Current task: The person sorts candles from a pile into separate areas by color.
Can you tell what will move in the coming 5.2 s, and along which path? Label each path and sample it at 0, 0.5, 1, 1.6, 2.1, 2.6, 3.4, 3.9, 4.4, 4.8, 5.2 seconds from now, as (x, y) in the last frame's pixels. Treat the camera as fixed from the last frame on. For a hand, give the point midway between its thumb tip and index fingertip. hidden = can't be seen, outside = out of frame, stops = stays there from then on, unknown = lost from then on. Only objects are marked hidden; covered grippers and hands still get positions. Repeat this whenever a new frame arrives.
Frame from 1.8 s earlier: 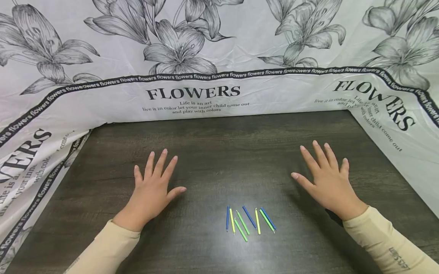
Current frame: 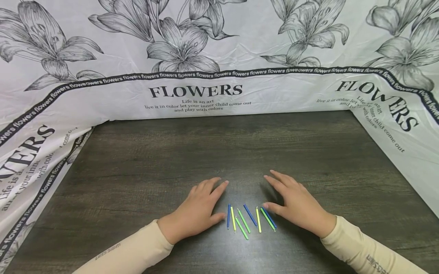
blue candle: (270, 218) (270, 218) (270, 218) (270, 218) (271, 216) (272, 216) (270, 200) (260, 186) (253, 178) (251, 169) (247, 159)
left hand: (225, 199) (229, 201) (230, 208) (228, 212) stops
right hand: (263, 193) (261, 198) (262, 207) (265, 214) (268, 214) (269, 216) (267, 202) (257, 185) (251, 176) (249, 167) (244, 157)

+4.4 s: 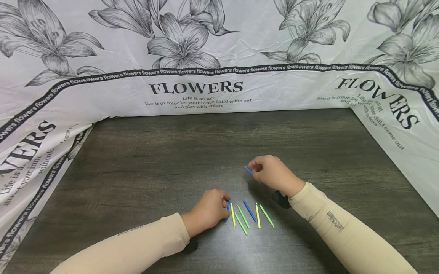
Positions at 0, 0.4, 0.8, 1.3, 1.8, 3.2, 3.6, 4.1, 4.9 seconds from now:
blue candle: (253, 174) (251, 166) (247, 156) (244, 149) (243, 147) (240, 147) stops
right hand: (250, 172) (249, 164) (244, 154) (241, 147) (239, 145) (237, 145) (236, 145) (237, 142) (239, 150)

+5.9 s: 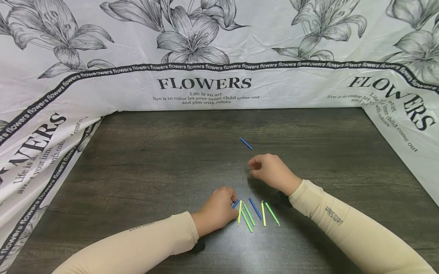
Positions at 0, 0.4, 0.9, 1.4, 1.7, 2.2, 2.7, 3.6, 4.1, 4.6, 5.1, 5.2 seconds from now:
blue candle: (233, 206) (233, 206) (233, 206) (230, 200) (229, 193) (226, 173) (224, 163) (230, 153) (235, 146) (238, 144) stops
left hand: (231, 210) (231, 210) (232, 209) (229, 204) (227, 196) (224, 176) (222, 162) (228, 151) (233, 144) (235, 141) stops
right hand: (248, 170) (251, 182) (254, 195) (254, 204) (254, 206) stops

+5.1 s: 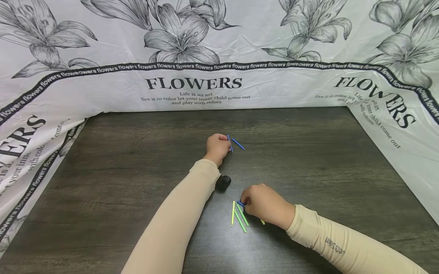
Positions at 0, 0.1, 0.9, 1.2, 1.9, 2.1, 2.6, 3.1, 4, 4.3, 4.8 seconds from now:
left hand: (227, 142) (228, 141) (229, 142) (229, 142) (230, 142) (229, 142) (230, 138) (226, 141) (230, 171) (233, 183) (232, 197)

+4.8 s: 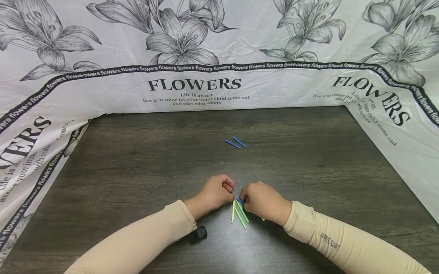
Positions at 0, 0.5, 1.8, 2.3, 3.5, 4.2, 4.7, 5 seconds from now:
blue candle: (245, 203) (245, 204) (244, 198) (245, 183) (248, 152) (247, 140) (251, 138) (250, 137)
left hand: (232, 194) (231, 206) stops
right hand: (246, 206) (246, 206) (244, 200) (243, 184) (246, 152) (245, 139) stops

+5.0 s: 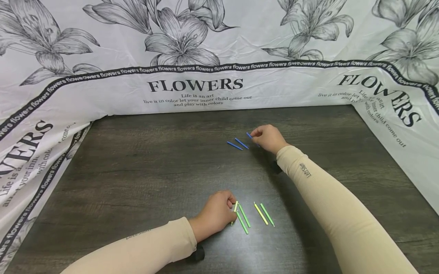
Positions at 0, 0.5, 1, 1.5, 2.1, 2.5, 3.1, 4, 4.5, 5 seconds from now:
blue candle: (252, 139) (250, 141) (246, 142) stops
right hand: (250, 139) (247, 140) (243, 141) (243, 141) (244, 141) (243, 140) (247, 150) (251, 172) (250, 182) (254, 198)

